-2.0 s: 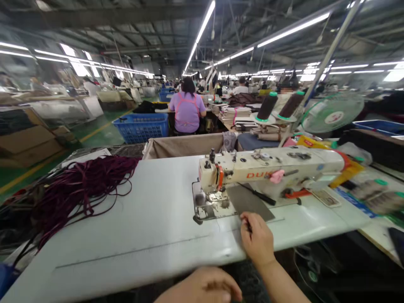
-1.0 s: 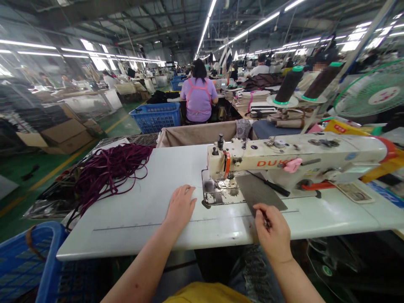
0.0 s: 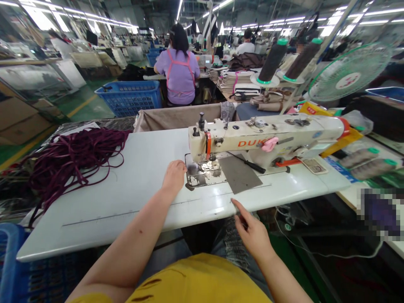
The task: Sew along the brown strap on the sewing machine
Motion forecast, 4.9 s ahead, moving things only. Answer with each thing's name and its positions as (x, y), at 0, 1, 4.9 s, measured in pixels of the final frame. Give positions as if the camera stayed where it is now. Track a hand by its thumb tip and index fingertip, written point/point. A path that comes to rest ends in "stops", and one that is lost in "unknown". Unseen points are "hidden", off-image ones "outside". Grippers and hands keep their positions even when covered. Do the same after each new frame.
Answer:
pink thread snips: (242, 221) (259, 207) hidden
left hand: (184, 169)/(187, 171) (181, 162)/(181, 164) (191, 162)/(192, 164)
right hand: (238, 217)/(233, 200) (243, 202)/(248, 208) unknown

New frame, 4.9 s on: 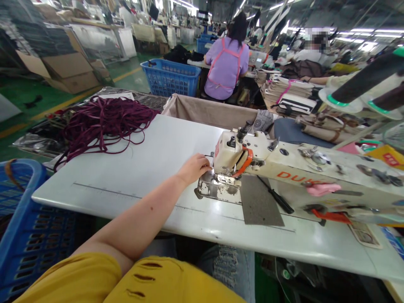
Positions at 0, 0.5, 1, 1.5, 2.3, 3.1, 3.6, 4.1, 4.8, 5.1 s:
brown strap: hidden hidden hidden hidden hidden hidden hidden hidden (149, 237) (152, 256)
pink thread snips: hidden hidden (264, 213) (217, 192) (201, 207) (213, 234) (206, 246) (189, 249) (174, 253) (167, 255)
left hand: (208, 166)/(208, 169) (206, 162)/(205, 164) (204, 155)/(202, 160) (197, 148)/(201, 157) (210, 175)/(211, 169) (205, 158)/(202, 161) (197, 166)/(196, 166) (166, 163)/(164, 159) (140, 215)/(140, 221) (152, 245)/(163, 241)

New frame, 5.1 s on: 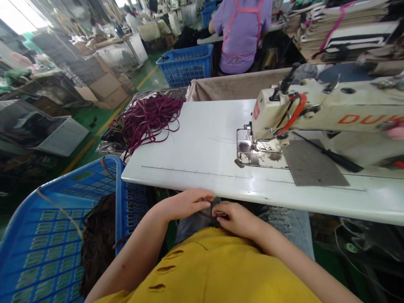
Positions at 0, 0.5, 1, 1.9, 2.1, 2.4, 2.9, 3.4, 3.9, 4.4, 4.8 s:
brown strap: (211, 215) (240, 192) (255, 184) (252, 176) (252, 176) (255, 178) (258, 183) (259, 178) (259, 179) (259, 174) (253, 164)
pink thread snips: (222, 215) (280, 198) (285, 202) (306, 213) (308, 214) (308, 212) (306, 209) (298, 206) (295, 203) (286, 193) (267, 186)
left hand: (210, 204)/(217, 203) (247, 204)/(250, 198) (267, 202)/(257, 167) (249, 161)/(229, 141) (248, 161)/(230, 141) (249, 163)/(232, 141) (261, 174)/(242, 146) (269, 179)/(250, 149) (267, 175)/(258, 162) (256, 165)/(254, 169) (249, 154)/(250, 155)
right hand: (221, 218)/(214, 219) (259, 189)/(255, 190) (263, 198)/(259, 198) (281, 205)/(272, 210) (284, 207)/(274, 210) (285, 205)/(274, 204) (280, 207)/(273, 191) (276, 201)/(270, 197) (274, 196)/(268, 196) (268, 186)/(263, 179) (264, 183)/(256, 170)

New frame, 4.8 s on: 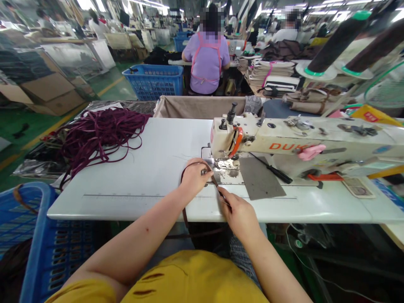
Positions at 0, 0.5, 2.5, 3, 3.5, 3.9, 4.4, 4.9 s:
brown strap: (215, 182) (213, 172) (216, 169) (216, 169) (217, 169) (217, 167) stops
left hand: (211, 172)/(211, 173) (211, 161)/(212, 163) (213, 155)/(214, 153) unknown
right hand: (224, 201)/(217, 188) (220, 190)/(217, 178) (222, 188)/(219, 174) (222, 187)/(220, 173) (223, 186)/(219, 173) (223, 187)/(219, 173) (222, 187)/(219, 172) (223, 190)/(221, 176)

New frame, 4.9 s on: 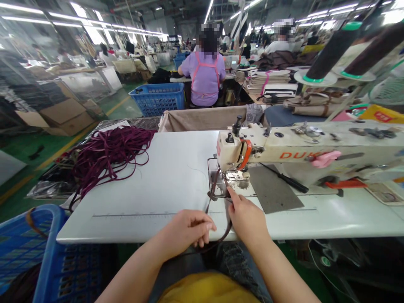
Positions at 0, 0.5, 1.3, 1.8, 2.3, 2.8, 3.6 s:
brown strap: (224, 178) (228, 189) (229, 194) (228, 191) (226, 186) (229, 192) (230, 192)
pink thread snips: hidden (240, 205) (239, 204) (229, 202) (224, 198) (238, 195) (353, 176)
left hand: (213, 224)/(214, 229) (220, 208)/(216, 185) (219, 204)/(220, 204) (212, 200)/(215, 206) (213, 204)/(214, 212) (186, 187)/(188, 189) (228, 227)/(230, 215)
right hand: (234, 204)/(230, 188) (237, 206)/(233, 192) (237, 203)/(235, 198) (230, 206)/(229, 199) (227, 201)/(226, 196) (238, 197)/(239, 198) (347, 174)/(343, 169)

